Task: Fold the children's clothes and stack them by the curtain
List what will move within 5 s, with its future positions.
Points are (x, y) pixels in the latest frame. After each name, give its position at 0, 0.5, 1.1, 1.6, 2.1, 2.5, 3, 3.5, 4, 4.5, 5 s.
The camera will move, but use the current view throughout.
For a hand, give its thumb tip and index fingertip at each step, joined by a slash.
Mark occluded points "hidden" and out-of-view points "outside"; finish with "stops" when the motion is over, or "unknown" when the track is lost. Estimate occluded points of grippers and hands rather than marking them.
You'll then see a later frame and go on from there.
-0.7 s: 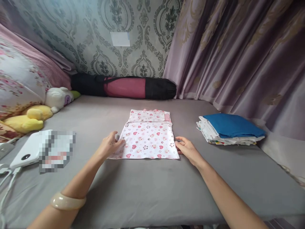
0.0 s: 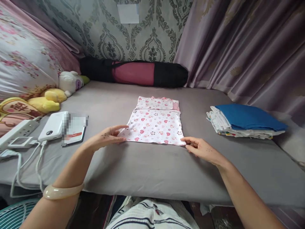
white baby garment with pink heart print: (154, 122) (155, 119) (155, 112) (156, 109) (157, 106) stops
left hand: (127, 138)/(129, 129) (123, 128)/(126, 125) (129, 109)/(129, 111) (131, 102)/(134, 102) (135, 96)/(137, 96) (137, 94)/(138, 95) (138, 97)/(137, 99) (135, 105)/(132, 107) (133, 116)/(134, 109) (135, 113)/(137, 113) (135, 112)/(137, 113)
right hand: (185, 147)/(180, 141) (186, 136)/(183, 135) (184, 114)/(182, 113) (181, 108)/(180, 107) (179, 101)/(179, 101) (178, 99)/(177, 100) (177, 101)/(179, 102) (182, 110)/(181, 114) (180, 116)/(180, 119) (181, 115)/(180, 113) (180, 117)/(177, 112)

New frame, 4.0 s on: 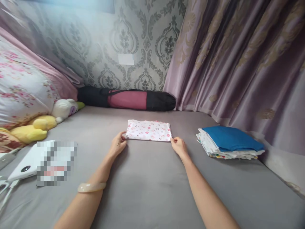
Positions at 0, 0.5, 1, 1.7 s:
right hand: (171, 139)/(172, 142) (172, 138)/(172, 136) (171, 141)/(168, 135) (175, 140)/(169, 137)

